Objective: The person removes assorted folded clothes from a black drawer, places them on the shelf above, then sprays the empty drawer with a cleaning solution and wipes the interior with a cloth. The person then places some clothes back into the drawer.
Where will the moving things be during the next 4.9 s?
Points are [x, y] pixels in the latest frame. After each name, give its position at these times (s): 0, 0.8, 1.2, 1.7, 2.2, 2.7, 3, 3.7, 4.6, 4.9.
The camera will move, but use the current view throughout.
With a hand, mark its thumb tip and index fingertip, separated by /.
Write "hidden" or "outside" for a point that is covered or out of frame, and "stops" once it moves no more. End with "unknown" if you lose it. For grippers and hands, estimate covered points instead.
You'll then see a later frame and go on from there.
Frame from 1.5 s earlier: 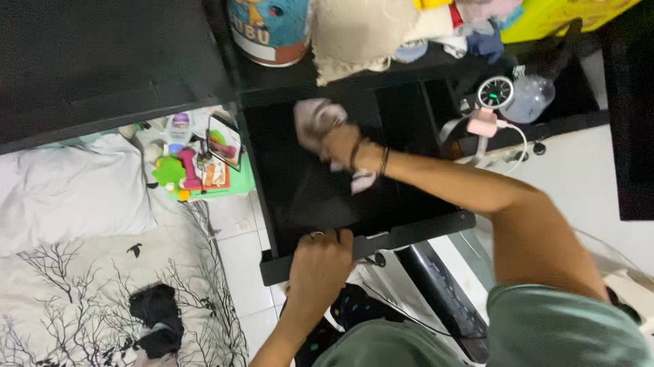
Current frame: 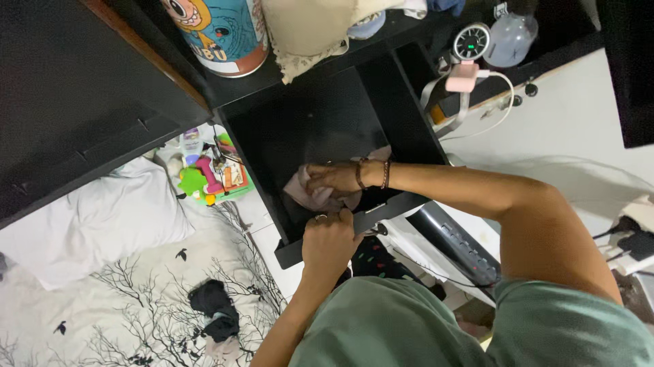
pale pink cloth: [315, 190] [310, 178] [328, 118] [286, 132] [306, 168] [355, 170] [351, 128] hidden [282, 233] [343, 209]
black drawer: [329, 153] [321, 154] [334, 162] [338, 153] [346, 153] [349, 154] [346, 152] [340, 151] [347, 151] [345, 155]
left hand: [363, 236]/[343, 225] [355, 237]/[337, 226] [353, 237]/[334, 229] [360, 233]/[337, 223] [373, 228]/[341, 218] [373, 232]/[342, 221] [371, 231]/[342, 223] [366, 227]/[334, 215] [327, 241]/[241, 223] [329, 243]/[248, 220]
right hand: [335, 196]/[309, 195] [328, 188]/[300, 180] [320, 138]/[312, 126] [270, 125]/[255, 120] [318, 181]/[296, 179] [324, 140]/[312, 131] [341, 129]/[338, 121] [313, 213]/[308, 217] [315, 249]/[296, 246] [369, 221]/[361, 224]

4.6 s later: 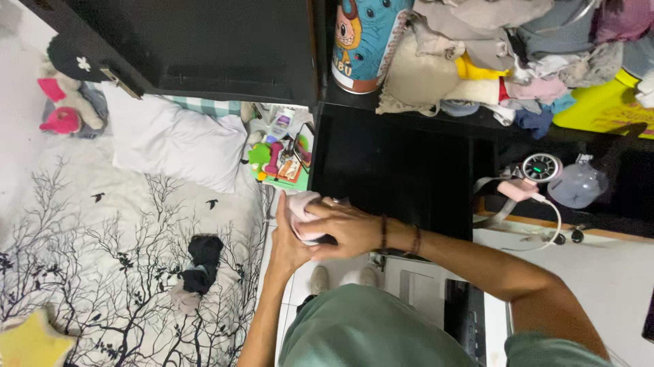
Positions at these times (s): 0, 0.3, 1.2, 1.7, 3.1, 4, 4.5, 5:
pale pink cloth: [305, 216] [362, 228] [332, 227] [341, 231] [347, 234] [454, 233] [474, 267] [459, 263]
left hand: [334, 247]/[279, 191] [334, 249]/[286, 192] [334, 252]/[290, 194] [334, 250]/[291, 197] [332, 252]/[292, 200] [391, 262]/[373, 236] [389, 260]/[368, 233] [380, 255]/[362, 224]
right hand: [321, 244]/[308, 233] [377, 250]/[369, 248] [344, 242]/[344, 245] [350, 244]/[356, 240] [346, 245]/[345, 233] [432, 257]/[432, 250] [426, 273]/[439, 250] [494, 254]/[481, 242]

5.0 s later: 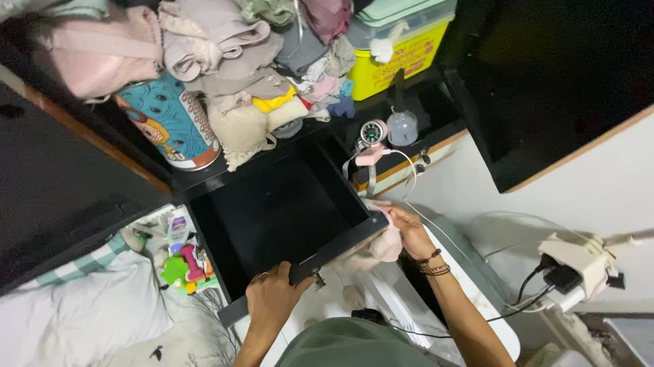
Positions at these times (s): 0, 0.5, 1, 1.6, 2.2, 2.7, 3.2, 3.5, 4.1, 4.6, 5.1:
pale pink cloth: [376, 243] [348, 220] [348, 223] [309, 171] [296, 205] [300, 180] [330, 163] [284, 184] [327, 176] [329, 239] [305, 251]
black drawer: [280, 219] [280, 227] [277, 233] [282, 239] [279, 241] [276, 233] [269, 234] [276, 236] stops
left hand: [314, 282]/[285, 270] [316, 303]/[292, 280] [311, 302]/[290, 288] [312, 310]/[295, 284] [312, 307]/[291, 281] [296, 297]/[293, 279] [297, 301]/[289, 279] [297, 295]/[294, 278] [308, 302]/[287, 280] [317, 305]/[290, 283] [315, 307]/[288, 288]
right hand: [391, 219]/[379, 217] [359, 232]/[346, 215] [350, 234]/[334, 225] [281, 178]/[281, 166] [291, 209]/[302, 204] [287, 180]/[288, 162] [289, 155]/[298, 152] [239, 189]/[241, 187] [303, 169]/[306, 158] [341, 257]/[335, 242] [303, 272]/[311, 275]

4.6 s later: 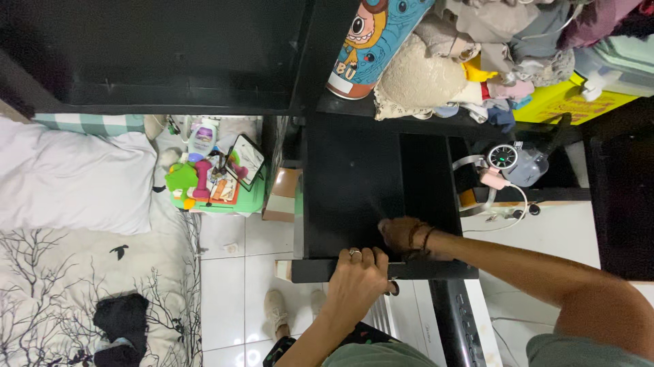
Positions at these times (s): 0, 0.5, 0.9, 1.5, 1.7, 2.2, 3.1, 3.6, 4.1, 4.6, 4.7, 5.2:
pale pink cloth: [386, 228] [376, 231] [366, 234] [336, 243] [297, 324] [400, 192] [337, 175] [352, 144] [336, 202] [369, 162] [372, 177] [341, 156]
black drawer: [380, 202] [379, 204] [382, 204] [407, 229] [425, 250] [401, 223] [378, 213] [381, 212] [383, 211] [383, 209] [388, 202] [382, 211]
left hand: [393, 294]/[372, 259] [390, 295]/[369, 263] [389, 295]/[367, 260] [397, 311]/[387, 282] [405, 340]/[403, 329] [387, 307]/[373, 259] [381, 288]/[355, 273] [381, 291]/[355, 274] [380, 295]/[355, 271] [377, 292]/[352, 275] stops
right hand: [392, 251]/[389, 234] [343, 247]/[347, 253] [309, 235]/[304, 236] [342, 225]/[299, 206] [310, 307]/[280, 293] [396, 201]/[390, 184] [322, 169]/[321, 161] [295, 162]/[295, 148] [305, 194]/[303, 169] [319, 197]/[320, 179] [321, 215]/[319, 195] [325, 161]/[323, 142]

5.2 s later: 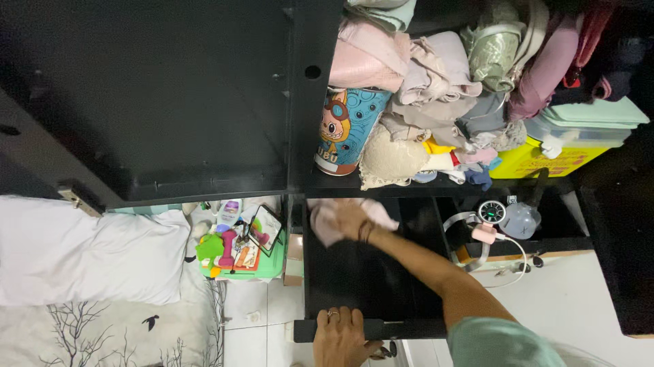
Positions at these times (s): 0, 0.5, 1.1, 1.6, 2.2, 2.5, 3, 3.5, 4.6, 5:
pale pink cloth: [342, 218] [391, 257] [429, 280] [619, 310] [515, 353] [566, 354] stops
black drawer: [378, 265] [381, 261] [373, 260] [369, 252] [378, 254] [379, 258] [370, 255] [365, 255] stops
black bra with pink trim: [611, 77] [611, 77] [611, 77] [611, 77] [611, 77] [611, 77] [611, 77] [607, 64] [436, 237] [390, 224]
red bra: [585, 49] [585, 49] [585, 49] [585, 49] [585, 49] [585, 49] [585, 49] [585, 49] [585, 49] [563, 60]
left hand: [377, 346]/[354, 325] [384, 342]/[354, 322] [403, 337]/[367, 322] [399, 321]/[358, 316] [390, 334]/[356, 304] [386, 336]/[351, 306] [361, 308]/[342, 301] [393, 290]/[378, 286] [426, 232]/[417, 228] [387, 212]/[373, 207]
right hand: [330, 224]/[327, 207] [385, 260]/[382, 248] [419, 280]/[410, 264] [592, 313]/[596, 296] [497, 356]/[494, 344] [526, 291]/[523, 277] [501, 139]/[499, 134] [589, 74]/outside [520, 180]/[522, 142] [557, 40]/[571, 25]

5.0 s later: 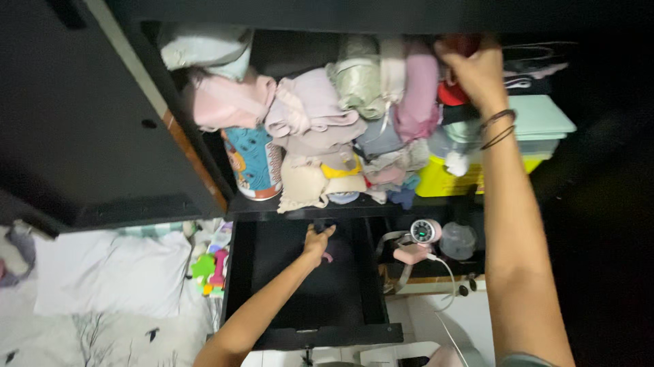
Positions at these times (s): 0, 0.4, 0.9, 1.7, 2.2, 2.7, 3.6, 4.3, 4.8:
black drawer: [305, 279] [305, 279] [305, 279] [303, 281] [311, 295] [312, 288] stops
red bra: [456, 71] [463, 45] [509, 59] hidden hidden [466, 163] [289, 251] [320, 231] [324, 234]
left hand: [334, 227]/[324, 223] [345, 203]/[339, 198] [347, 202]/[342, 199] [297, 365]/[306, 329] outside/[324, 363] outside/[325, 326] [288, 241]/[289, 240] [311, 215]/[305, 199] [312, 214]/[299, 206]
right hand: [439, 53]/[456, 36] [466, 51]/[470, 39] [513, 61]/[542, 44] unknown

